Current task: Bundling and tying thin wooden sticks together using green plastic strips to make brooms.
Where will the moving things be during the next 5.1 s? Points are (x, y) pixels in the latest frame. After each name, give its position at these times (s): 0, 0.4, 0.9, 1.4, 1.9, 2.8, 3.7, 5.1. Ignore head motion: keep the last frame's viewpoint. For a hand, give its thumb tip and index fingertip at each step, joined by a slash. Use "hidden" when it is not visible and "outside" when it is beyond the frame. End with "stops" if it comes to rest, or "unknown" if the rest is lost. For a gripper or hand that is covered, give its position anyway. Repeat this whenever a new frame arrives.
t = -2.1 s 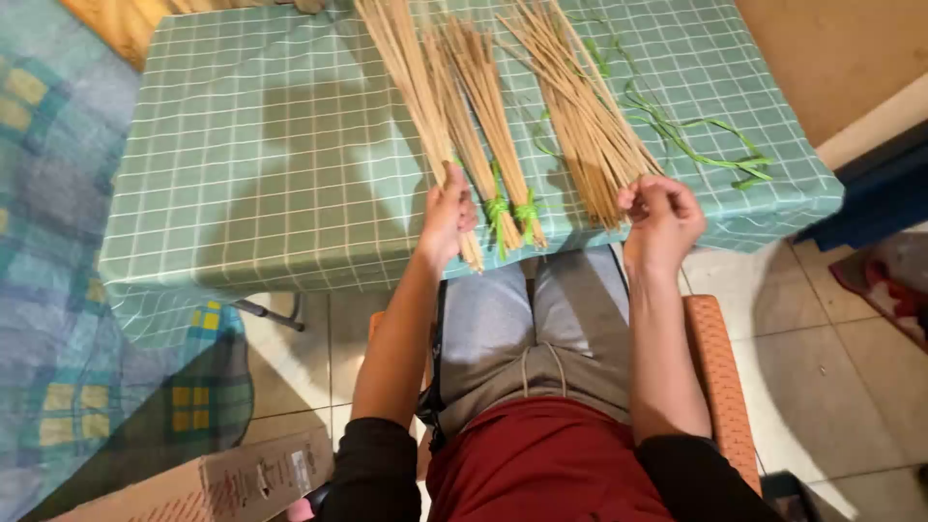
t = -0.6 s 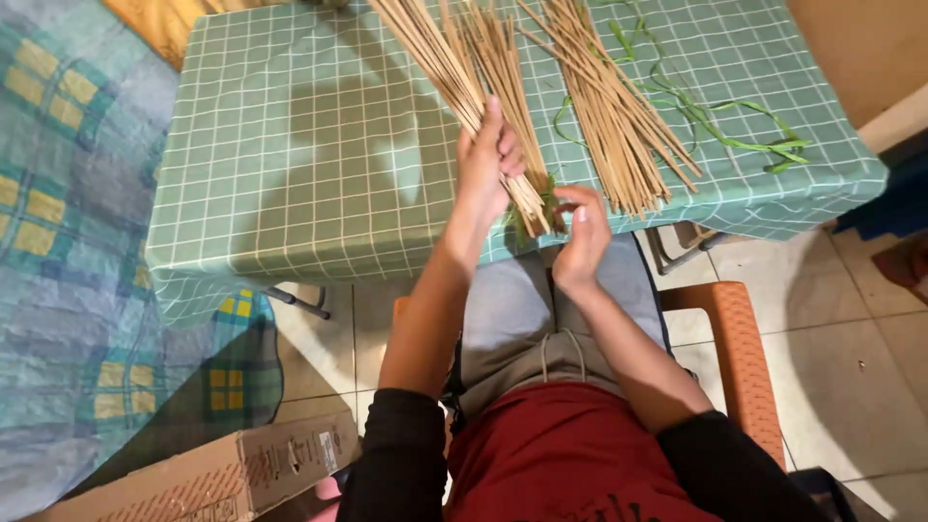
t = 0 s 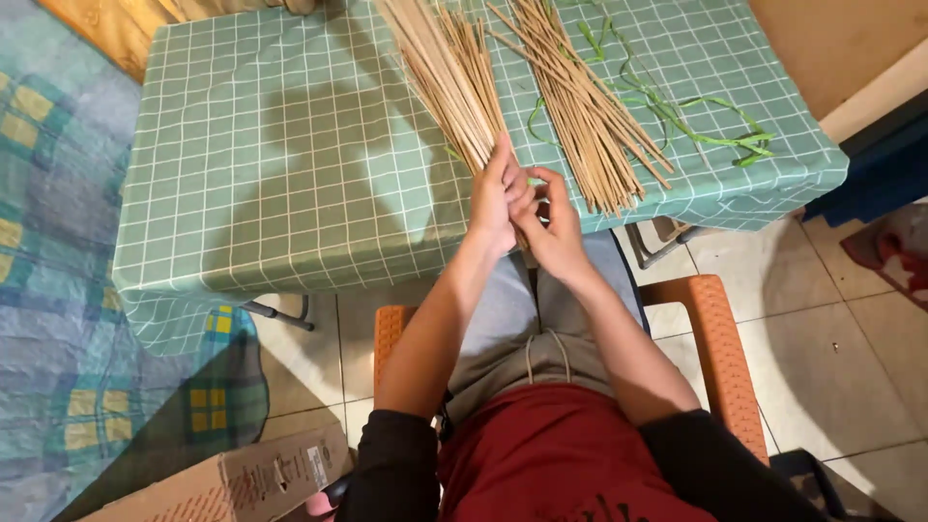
untied bunch of thin wooden sticks: (467, 123) (497, 107) (508, 103) (450, 114) (479, 110) (443, 100) (515, 127) (456, 120)
left hand: (498, 132)/(509, 179) (548, 148)/(549, 186) (561, 138)/(547, 159) (482, 120)/(484, 163) (513, 135)/(501, 176) (481, 71)/(463, 122) (519, 196)/(513, 181) (460, 148)/(477, 171)
right hand: (518, 205)/(532, 170) (543, 232)/(551, 164) (532, 235)/(537, 183) (491, 259)/(498, 267) (503, 250)/(492, 225) (507, 242)/(515, 222) (521, 233)/(525, 217) (583, 188)/(593, 190)

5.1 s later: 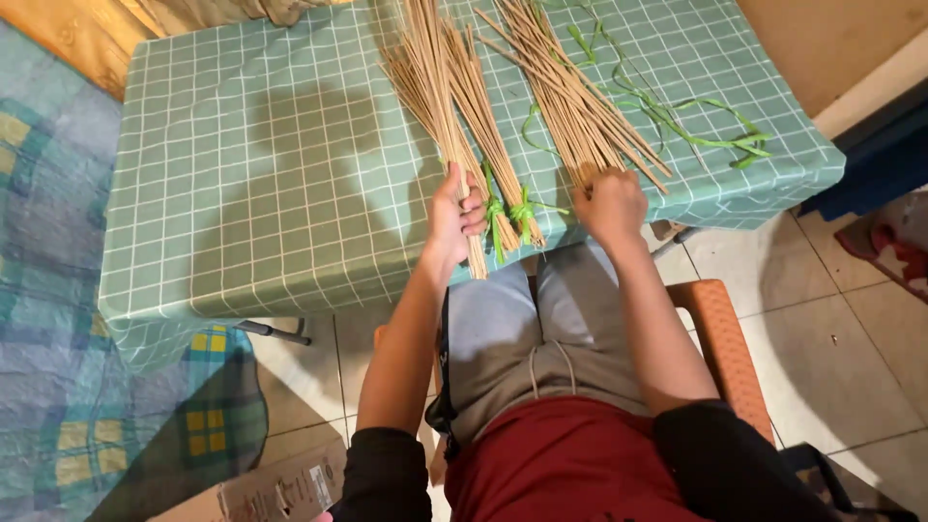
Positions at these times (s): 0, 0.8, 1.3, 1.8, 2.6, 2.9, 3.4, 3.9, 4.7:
untied bunch of thin wooden sticks: (447, 130) (446, 144) (445, 141) (400, 156) (408, 144) (406, 145) (445, 145) (439, 150) (421, 158)
left hand: (452, 159)/(471, 181) (443, 165)/(469, 187) (452, 166)/(473, 187) (392, 177)/(439, 189) (420, 176)/(449, 191) (416, 178)/(449, 191) (466, 173)/(486, 188) (477, 173)/(480, 190) (462, 172)/(467, 219)
right hand: (578, 193)/(588, 194) (572, 178)/(562, 178) (480, 249)/(489, 250) (550, 213)/(531, 229) (564, 211)/(579, 197) (595, 184)/(591, 192) (497, 240)/(501, 242) (491, 255)/(504, 263) (481, 257)/(498, 204)

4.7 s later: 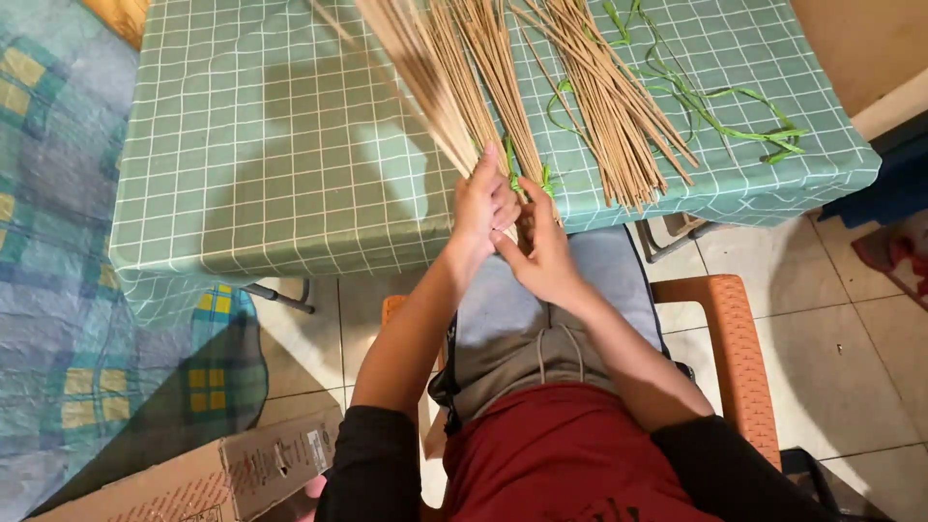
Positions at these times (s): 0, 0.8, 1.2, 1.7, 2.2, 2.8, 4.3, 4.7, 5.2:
untied bunch of thin wooden sticks: (447, 128) (452, 127) (455, 131) (460, 132) (455, 122) (411, 127) (461, 126) stops
left hand: (488, 145)/(488, 195) (438, 141)/(482, 182) (435, 142)/(478, 181) (437, 144)/(492, 173) (499, 140)/(497, 179) (442, 135)/(472, 172) (458, 148)/(489, 160) (462, 146)/(492, 160) (448, 142)/(493, 160)
right hand: (499, 235)/(522, 182) (607, 173)/(617, 168) (631, 141)/(633, 140) (617, 154)/(619, 163) (506, 216)/(505, 222) (541, 197)/(528, 216) (583, 177)/(592, 178) (586, 165)/(594, 170) (634, 146)/(631, 149)

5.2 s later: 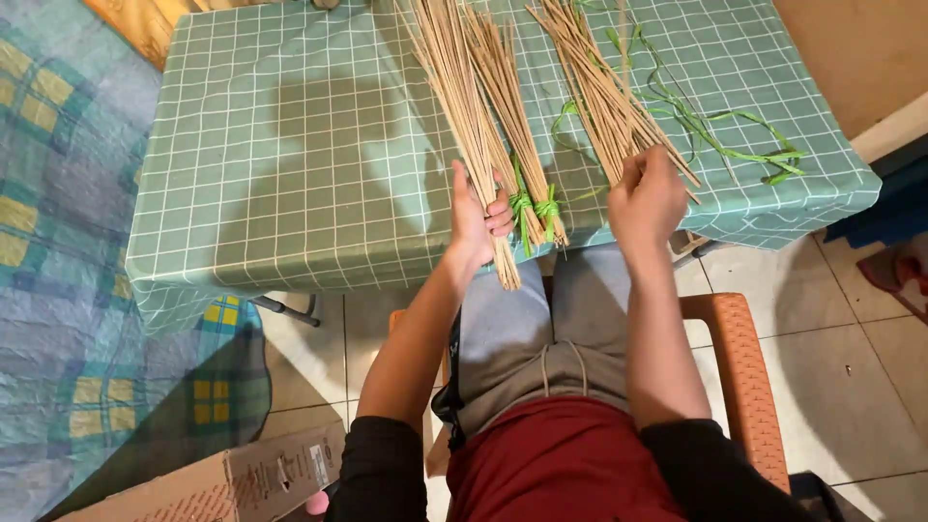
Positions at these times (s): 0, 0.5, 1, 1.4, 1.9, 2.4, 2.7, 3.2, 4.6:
untied bunch of thin wooden sticks: (471, 142) (443, 136) (433, 133) (416, 131) (441, 133) (467, 141) (467, 140) (463, 141) (420, 131)
left hand: (454, 161)/(497, 178) (486, 152)/(496, 186) (488, 159)/(499, 192) (452, 156)/(481, 189) (473, 157)/(493, 195) (443, 159)/(495, 184) (447, 160)/(495, 189) (447, 160)/(495, 187) (494, 165)/(495, 183)
right hand: (634, 166)/(630, 169) (499, 234)/(499, 241) (504, 234)/(509, 241) (541, 232)/(530, 222) (506, 242)/(519, 211) (594, 184)/(604, 176) (626, 189)/(630, 189) (670, 167)/(668, 154) (501, 244)/(503, 246)

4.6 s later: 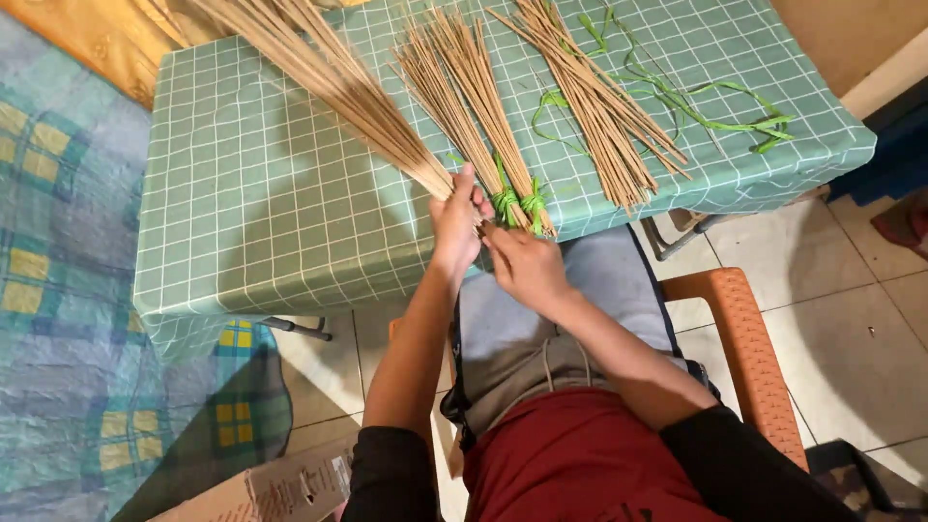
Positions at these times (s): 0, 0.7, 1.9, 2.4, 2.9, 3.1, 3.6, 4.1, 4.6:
untied bunch of thin wooden sticks: (394, 142) (392, 146) (421, 147) (430, 147) (426, 151) (418, 153) (411, 154) (388, 162) (396, 161)
left hand: (472, 167)/(476, 184) (465, 165)/(473, 215) (484, 173)/(481, 215) (490, 178)/(510, 199) (480, 172)/(491, 198) (479, 173)/(488, 197) (480, 171)/(483, 202) (448, 164)/(452, 200) (454, 166)/(463, 204)
right hand: (487, 245)/(490, 246) (497, 233)/(504, 226) (659, 161)/(659, 154) (524, 224)/(530, 222) (502, 233)/(504, 221) (507, 237)/(500, 222) (484, 248)/(486, 236) (512, 304)/(522, 303) (512, 276)/(522, 273)

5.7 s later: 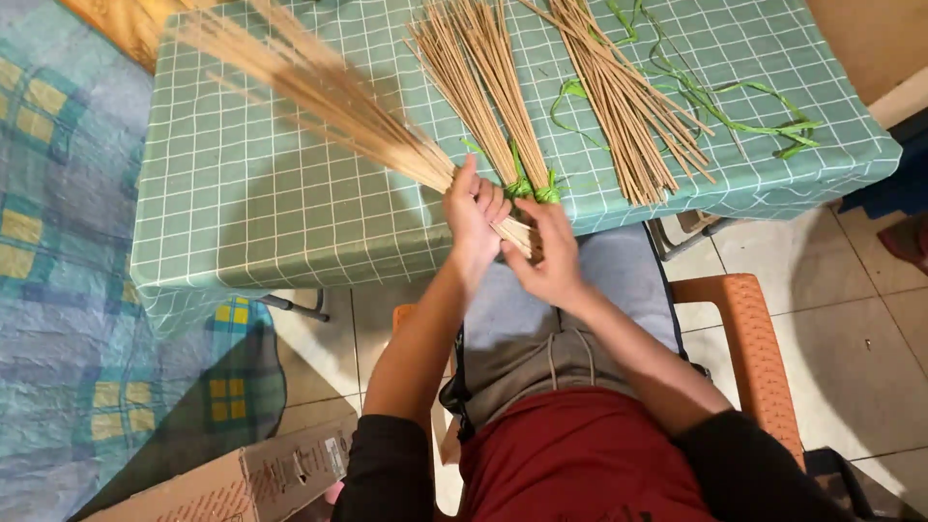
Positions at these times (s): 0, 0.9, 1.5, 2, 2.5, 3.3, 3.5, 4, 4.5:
untied bunch of thin wooden sticks: (394, 142) (466, 129) (386, 151) (421, 144) (494, 143) (524, 131) (503, 127) (442, 104) (440, 111)
left hand: (470, 154)/(471, 194) (516, 179)/(496, 204) (474, 165)/(471, 199) (498, 169)/(492, 198) (543, 173)/(534, 206) (559, 185)/(558, 194) (540, 177)/(546, 195) (470, 146)/(481, 163) (467, 149)/(479, 177)
right hand: (504, 243)/(518, 202) (521, 265)/(528, 209) (573, 219)/(562, 193) (538, 239)/(533, 224) (524, 273)/(522, 248) (536, 254)/(533, 245) (525, 249)/(517, 236) (679, 139)/(689, 118) (662, 146)/(671, 141)

